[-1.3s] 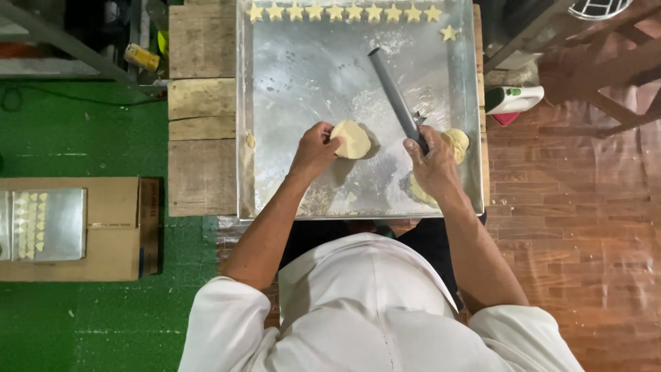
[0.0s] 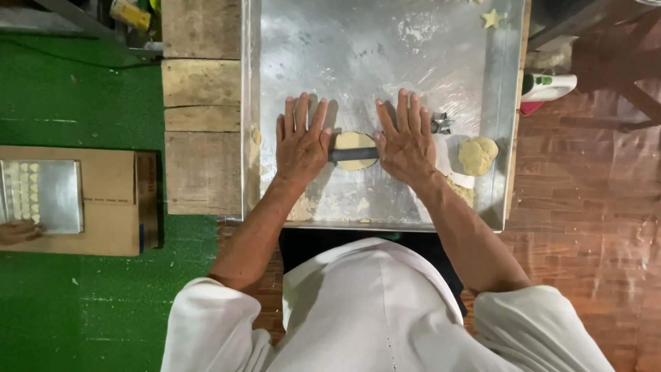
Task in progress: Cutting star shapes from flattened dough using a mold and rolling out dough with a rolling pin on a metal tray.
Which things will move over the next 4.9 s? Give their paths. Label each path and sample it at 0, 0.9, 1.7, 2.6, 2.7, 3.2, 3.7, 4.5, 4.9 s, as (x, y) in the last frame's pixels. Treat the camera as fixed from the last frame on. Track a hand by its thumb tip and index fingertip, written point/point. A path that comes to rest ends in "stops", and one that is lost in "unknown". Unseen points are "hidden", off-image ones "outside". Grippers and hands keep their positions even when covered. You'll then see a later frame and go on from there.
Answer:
dark gray rolling pin: (354, 154) (353, 139) (355, 153) (358, 166) (358, 168) (359, 173) (355, 160) (353, 131) (354, 136)
left hand: (327, 129)/(323, 100) (327, 95)/(318, 65) (335, 131)/(328, 102) (337, 152)/(330, 127) (337, 156)/(329, 131) (339, 165)/(330, 140) (327, 132)/(319, 105) (315, 72)/(318, 44) (329, 82)/(315, 53)
right hand: (376, 133)/(380, 102) (384, 107)/(387, 68) (386, 135)/(385, 102) (384, 152)/(387, 124) (383, 155)/(386, 127) (384, 166)/(385, 139) (382, 136)/(385, 106) (390, 76)/(394, 44) (384, 90)/(391, 58)

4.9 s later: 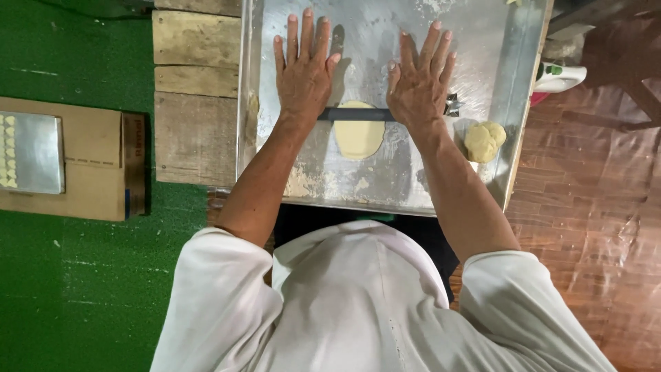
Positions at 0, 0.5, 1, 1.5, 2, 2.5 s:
dark gray rolling pin: (358, 115) (358, 120) (358, 115) (357, 101) (357, 121) (358, 133)
left hand: (337, 53)/(325, 20) (338, 71)/(325, 40) (332, 86)/(325, 54) (332, 54)/(320, 23) (331, 100)/(325, 72) (331, 122)/(325, 97)
right hand: (394, 67)/(405, 32) (392, 78)/(406, 47) (386, 84)/(399, 48) (390, 59)/(400, 20) (387, 99)/(392, 69) (386, 120)/(388, 94)

